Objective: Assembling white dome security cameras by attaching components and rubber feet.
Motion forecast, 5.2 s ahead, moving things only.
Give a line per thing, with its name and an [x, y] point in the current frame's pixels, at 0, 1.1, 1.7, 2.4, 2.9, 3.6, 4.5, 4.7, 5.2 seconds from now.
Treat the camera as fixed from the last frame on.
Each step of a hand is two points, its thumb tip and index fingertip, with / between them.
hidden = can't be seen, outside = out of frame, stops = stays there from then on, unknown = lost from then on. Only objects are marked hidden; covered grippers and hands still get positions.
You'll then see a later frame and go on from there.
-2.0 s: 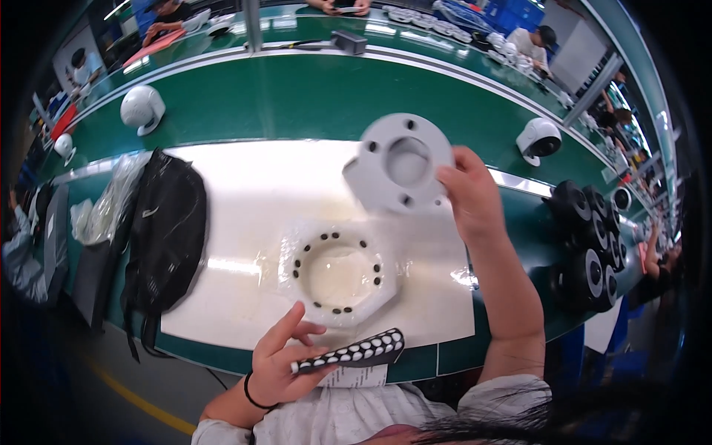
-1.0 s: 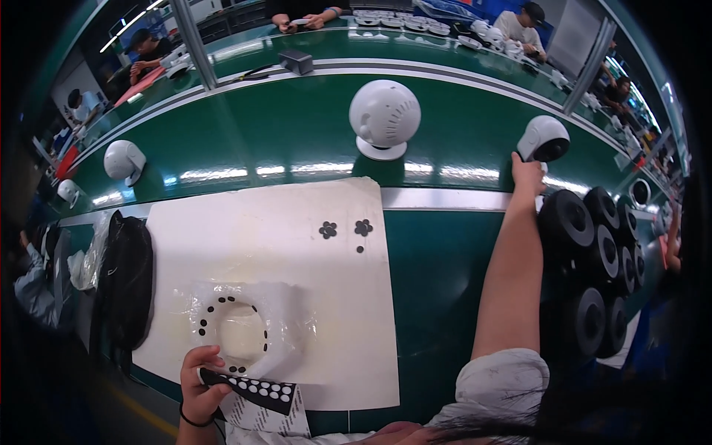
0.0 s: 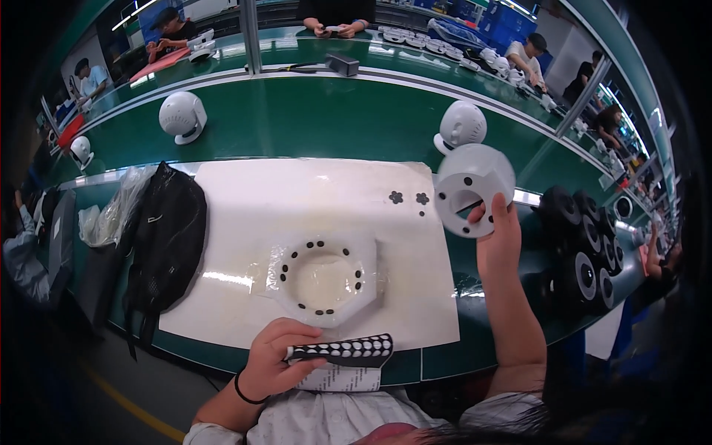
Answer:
white dome camera: [475, 189] [309, 266] [308, 267] [321, 265] [321, 266] [320, 265] [318, 264] [312, 264] [309, 263]
sheet of adhesive rubber feet: [343, 355] [339, 363] [343, 364] stops
left hand: [321, 360]/[316, 339] [318, 370]/[314, 349] [318, 369]/[319, 352] [319, 372]/[332, 357] [321, 373]/[332, 357] [320, 371]/[333, 356] [320, 374]/[332, 357] [319, 373]/[328, 356] [319, 371]/[326, 355]
right hand: [506, 190]/[487, 191] [355, 222]/[327, 243] [364, 224]/[341, 245] [371, 233]/[353, 248] [365, 234]/[350, 242] [362, 239]/[350, 241] [359, 240]/[352, 242] [358, 241]/[351, 241] [353, 239]/[346, 242]

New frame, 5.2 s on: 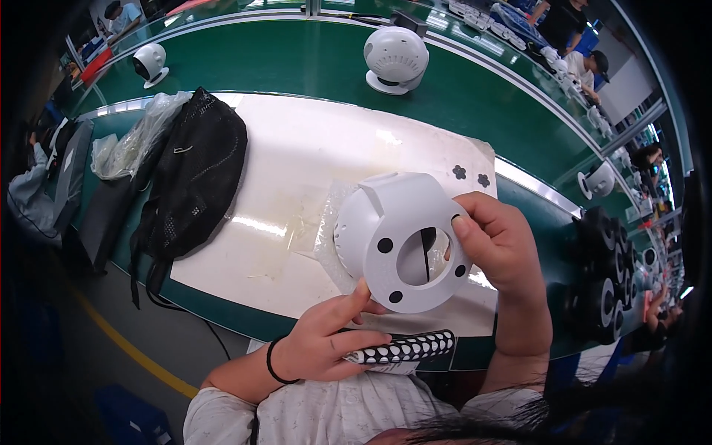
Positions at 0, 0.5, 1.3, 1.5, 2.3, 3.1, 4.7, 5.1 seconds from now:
white dome camera: [403, 241] [400, 242] [408, 239] [481, 208] [526, 134] [544, 137] [569, 156] [569, 156]
white dome camera: [396, 60] [396, 60] [396, 60] [396, 60] [396, 60] [396, 60] [375, 231] [368, 227]
sheet of adhesive rubber feet: [403, 350] [399, 348] [397, 347] [393, 349] [383, 346] [383, 345] [359, 324] [338, 321]
left hand: [368, 352]/[384, 339] [370, 350]/[381, 334] [369, 352]/[377, 336] [367, 356]/[376, 337] [362, 356]/[368, 332] [358, 358]/[363, 329] [339, 330]/[334, 307] [331, 322]/[322, 310]
right hand: [454, 223]/[438, 221] [450, 224]/[439, 214] [450, 226]/[437, 223] [532, 184]/[516, 181] [496, 147]/[499, 150] [528, 160]/[530, 158] [415, 217]/[426, 190] [366, 331]/[368, 313]

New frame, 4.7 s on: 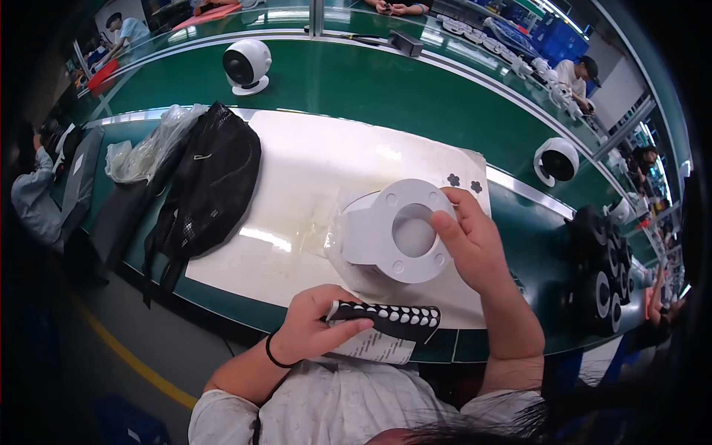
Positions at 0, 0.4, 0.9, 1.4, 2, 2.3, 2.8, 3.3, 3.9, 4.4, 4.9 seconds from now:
white dome camera: [398, 231] [391, 229] [391, 229] [391, 229] [389, 229] [387, 238] [376, 244] [368, 233] [366, 235] [363, 229] [353, 221]
sheet of adhesive rubber feet: [383, 320] [367, 315] [364, 318] [355, 323] [394, 317] [391, 316] [385, 319] [382, 317] [372, 314] [368, 315] [350, 305]
black rubber foot: hidden hidden hidden hidden [433, 192] [422, 205] [419, 205] [414, 204] [408, 202] [407, 197] [388, 190]
black rubber foot: hidden hidden hidden hidden [462, 114] [446, 127] [406, 231] [375, 214] [369, 214] [369, 204] [347, 196]
black rubber foot: hidden hidden hidden hidden [434, 143] [414, 159] [395, 192] [394, 161] [383, 203] [369, 269] [349, 259]
left hand: [364, 327]/[358, 306] [358, 319]/[349, 308] [367, 318]/[358, 306] [362, 325]/[360, 309] [378, 321]/[367, 305] [368, 322]/[368, 307] [354, 327]/[359, 312] [357, 325]/[359, 307] [344, 324]/[354, 304] [348, 320]/[353, 299] [343, 305]/[327, 293]
right hand: [432, 218]/[439, 196] [395, 322]/[398, 302] [389, 332]/[391, 326] [359, 349]/[350, 346] [444, 195]/[465, 118] [437, 203]/[441, 134] [421, 251]/[394, 226] [394, 224]/[391, 168] [403, 249]/[382, 225] [389, 271]/[389, 264] [378, 323]/[373, 277]

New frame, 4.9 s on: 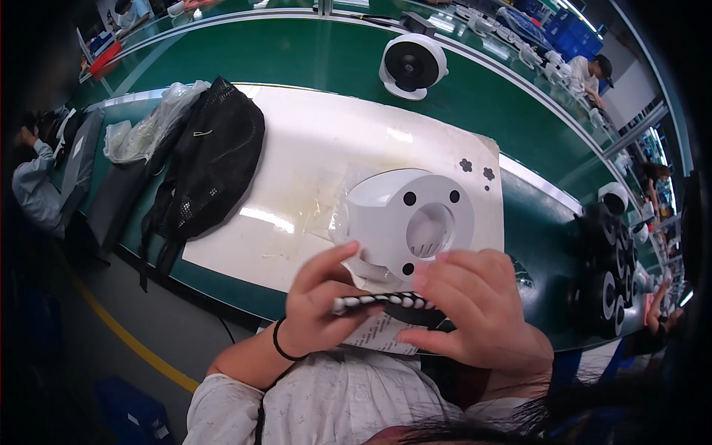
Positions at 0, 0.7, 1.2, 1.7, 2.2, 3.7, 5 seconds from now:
white dome camera: [411, 227] [411, 227] [411, 227] [384, 213] [385, 222] [432, 81] [432, 81]
white dome camera: [413, 66] [413, 66] [413, 66] [413, 66] [413, 66] [413, 66] [399, 222]
sheet of adhesive rubber feet: [387, 308] [366, 301] [352, 295] [376, 302] [377, 299] [358, 299] [362, 313]
black rubber foot: [454, 196] [454, 196] [454, 196] [422, 180] [425, 185] hidden hidden
black rubber foot: [409, 198] [409, 198] [409, 198] [374, 184] [373, 192] hidden hidden
black rubber foot: [408, 268] [408, 268] [408, 268] [376, 255] [376, 262] hidden hidden
left hand: [374, 304]/[360, 293] [348, 307]/[335, 294] [336, 296]/[316, 299] [357, 309]/[356, 294] [358, 303]/[359, 287] [343, 314]/[336, 292] [346, 320]/[341, 293]
right hand: [418, 330]/[420, 285] [408, 316]/[405, 268] [418, 299]/[416, 278] [426, 260]/[430, 248] [417, 278]/[428, 249] [456, 125]/[475, 122] [438, 218]/[410, 187]

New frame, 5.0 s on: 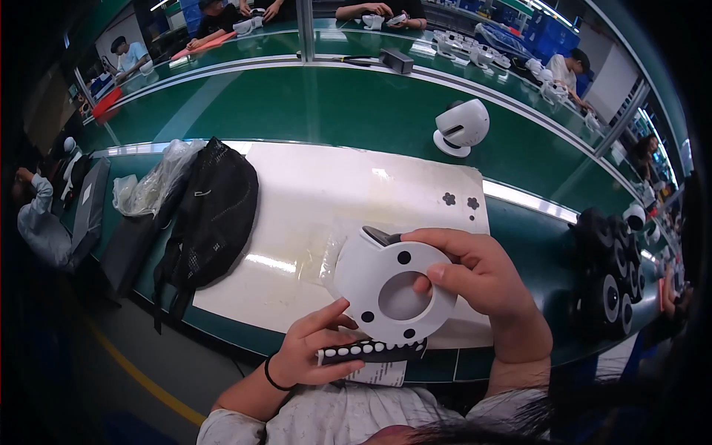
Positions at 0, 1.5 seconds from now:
right hand: [433, 271]/[406, 244] [454, 245]/[417, 231]

